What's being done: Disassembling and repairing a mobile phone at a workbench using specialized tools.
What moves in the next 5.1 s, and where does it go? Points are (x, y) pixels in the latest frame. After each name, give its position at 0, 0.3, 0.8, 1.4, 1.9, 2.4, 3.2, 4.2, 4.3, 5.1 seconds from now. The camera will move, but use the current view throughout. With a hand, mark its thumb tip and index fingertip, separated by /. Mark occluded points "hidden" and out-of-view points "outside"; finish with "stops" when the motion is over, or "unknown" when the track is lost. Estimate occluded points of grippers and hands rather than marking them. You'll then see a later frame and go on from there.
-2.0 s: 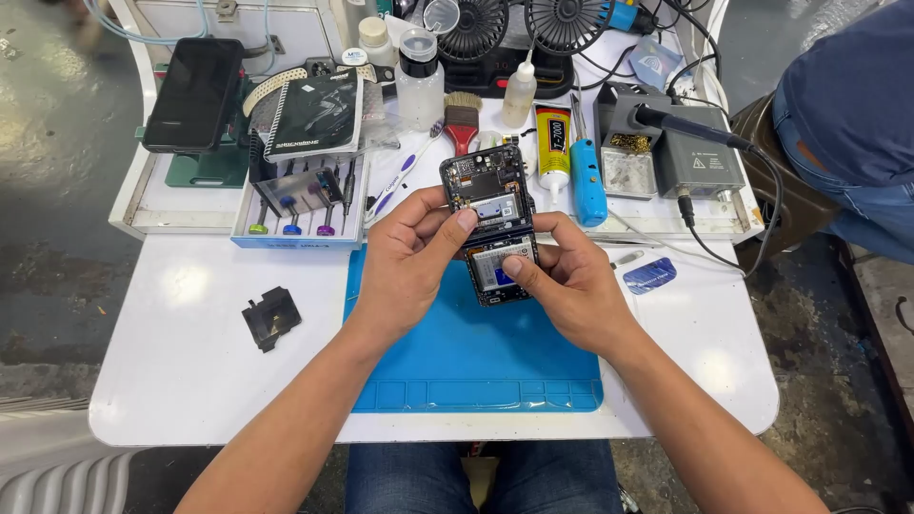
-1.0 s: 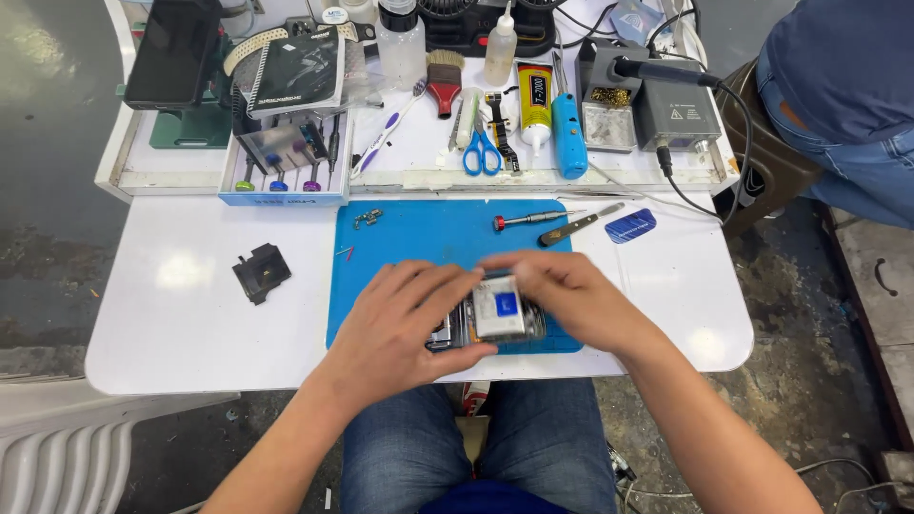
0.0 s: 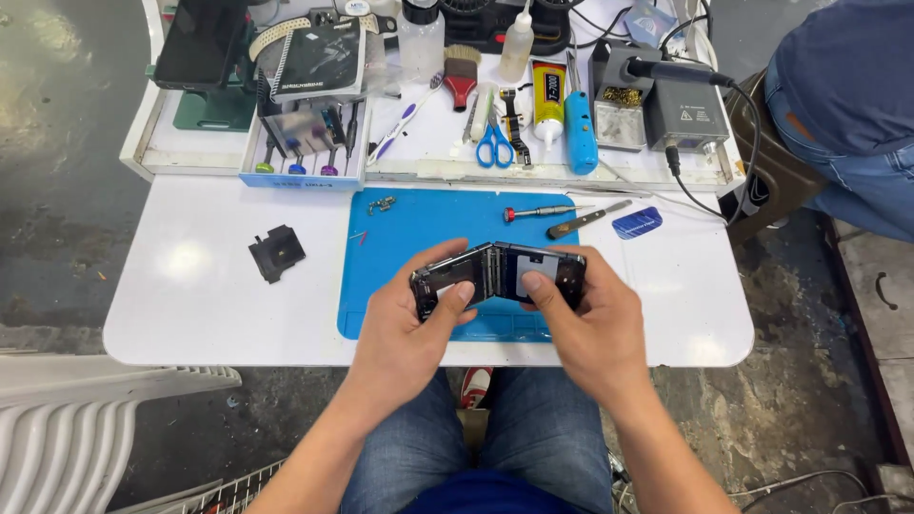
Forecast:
disassembled flip phone: (496, 276) (488, 271) (495, 302) (502, 314) (491, 302) (496, 303) (480, 301) (510, 271) stops
left hand: (468, 289)/(467, 245) (487, 298)/(474, 235) (489, 344)/(470, 251) (499, 347)/(503, 269) (481, 318)/(482, 247) (463, 286)/(500, 245) (448, 281)/(498, 258) (450, 281)/(504, 279) stops
right hand: (531, 277)/(535, 260) (505, 310)/(514, 257) (493, 374)/(517, 302) (489, 354)/(518, 296) (532, 355)/(550, 320) (483, 335)/(533, 263) (543, 305)/(532, 281) (525, 283)/(541, 230) (524, 281)/(535, 238) (539, 256)/(534, 243)

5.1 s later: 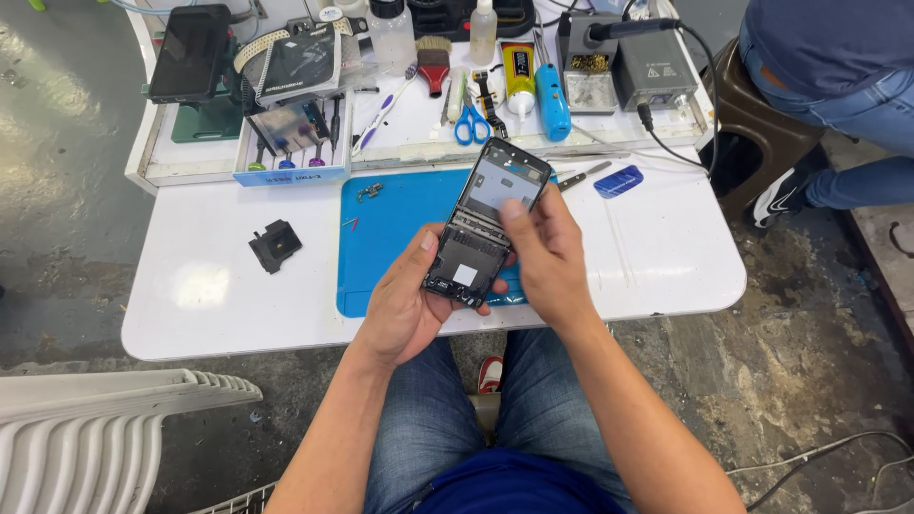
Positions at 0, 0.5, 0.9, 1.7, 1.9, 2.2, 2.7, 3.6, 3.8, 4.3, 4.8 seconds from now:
disassembled flip phone: (486, 224) (496, 233) (502, 232) (500, 238) (501, 240) (504, 241) (504, 241) (455, 255) (461, 258) (468, 260) (511, 244)
left hand: (432, 236)/(483, 234) (442, 237)/(492, 240) (452, 238)/(490, 246) (449, 240)/(493, 249) (451, 241)/(495, 249) (454, 240)/(497, 251) (453, 240)/(495, 249) (416, 233)/(459, 220) (422, 234)/(462, 222) (423, 235)/(462, 227) (456, 247)/(505, 255)
right hand: (512, 203)/(508, 193) (544, 209)/(544, 177) (548, 211)/(551, 177) (538, 221)/(549, 184) (542, 218)/(551, 185) (540, 218)/(548, 181) (539, 220)/(548, 185) (460, 307)/(471, 267) (456, 293)/(467, 232) (467, 305)/(490, 225) (631, 189)/(572, 193)

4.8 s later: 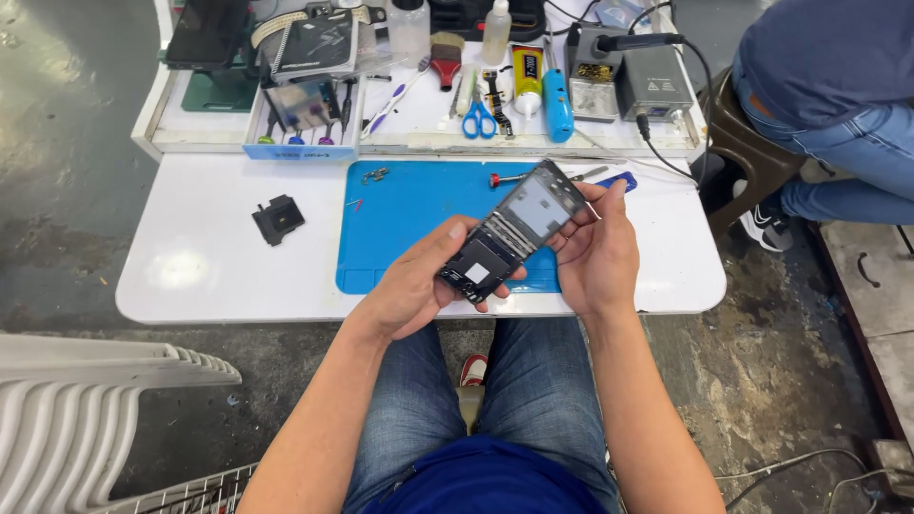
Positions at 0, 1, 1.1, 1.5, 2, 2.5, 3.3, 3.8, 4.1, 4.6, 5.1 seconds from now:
disassembled flip phone: (511, 231) (467, 240) (459, 236) (469, 241) (470, 245) (500, 240) (501, 234) (496, 197) (414, 227) (407, 227) (417, 225)
dark-handled craft knife: (580, 177) (580, 177) (580, 177) (580, 177) (580, 177) (580, 177) (580, 177) (580, 177) (580, 177) (583, 174) (604, 170)
left hand: (461, 227)/(506, 240) (433, 214)/(474, 208) (423, 212)/(464, 207) (435, 216)/(470, 214) (436, 217)/(464, 222) (454, 229)/(490, 241) (449, 225)/(495, 239) (460, 236)/(454, 196) (419, 215)/(425, 182) (413, 211)/(420, 190) (404, 208)/(435, 190)
right hand: (627, 189)/(571, 189) (493, 270)/(493, 243) (483, 281)/(492, 238) (458, 276)/(488, 205) (467, 286)/(492, 226) (600, 216)/(557, 258) (567, 210)/(554, 196) (549, 229)/(563, 222) (463, 275)/(470, 268) (489, 186)/(490, 180) (513, 186)/(505, 172)

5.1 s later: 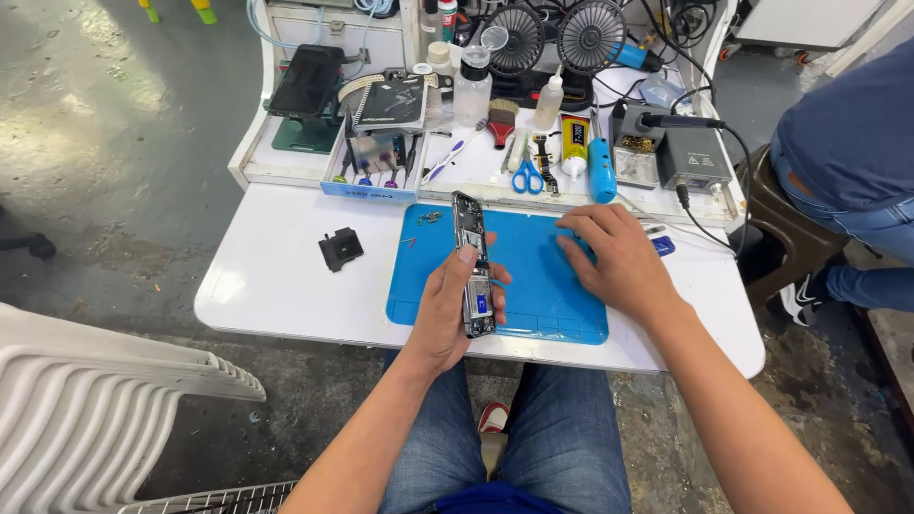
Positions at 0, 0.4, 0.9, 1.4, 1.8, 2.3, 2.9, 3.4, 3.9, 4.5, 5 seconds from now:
disassembled flip phone: (474, 264) (502, 270) (539, 270) (556, 274) (551, 266) (513, 276) (522, 284) (521, 287) (542, 272) stops
blue electric glue remover tool: (601, 170) (601, 170) (601, 170) (601, 170) (601, 170) (601, 170) (601, 170) (601, 170) (601, 170) (610, 145) (630, 293)
dark-handled craft knife: (651, 231) (628, 235) stops
left hand: (468, 248)/(492, 235) (550, 296)/(484, 222) (509, 275)/(512, 245) (486, 254)/(548, 278) (494, 256)/(552, 289) (476, 244)/(524, 248) (494, 253)/(542, 275) (494, 252)/(542, 278) (515, 288)/(514, 251) outside/(637, 489) (545, 319)/(500, 254)
right hand: (563, 237)/(556, 225) (541, 273)/(530, 261) (555, 285)/(560, 266) (602, 253)/(588, 247) (574, 244)/(581, 215) (502, 316)/(503, 293) (505, 318)/(537, 255) (502, 318)/(539, 259) (528, 298)/(552, 259) (600, 158)/(621, 158) (607, 272)/(608, 302)

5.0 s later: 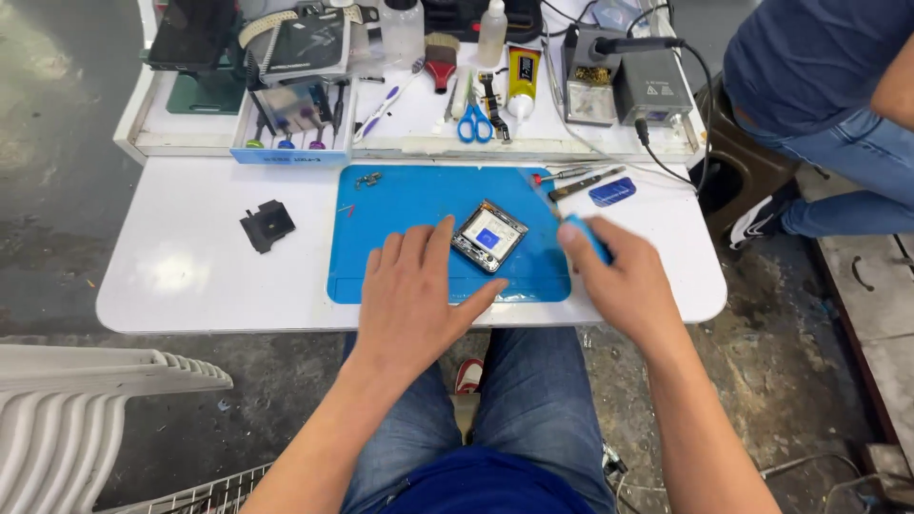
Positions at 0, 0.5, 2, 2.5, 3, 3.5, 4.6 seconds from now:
blue electric glue remover tool: (593, 248) (587, 280) (553, 279) stops
left hand: (503, 286)/(448, 218) (502, 268)/(461, 224) (498, 267)/(505, 219) stops
right hand: (567, 228)/(570, 260) (583, 268)/(566, 234) (532, 280)/(549, 260) stops

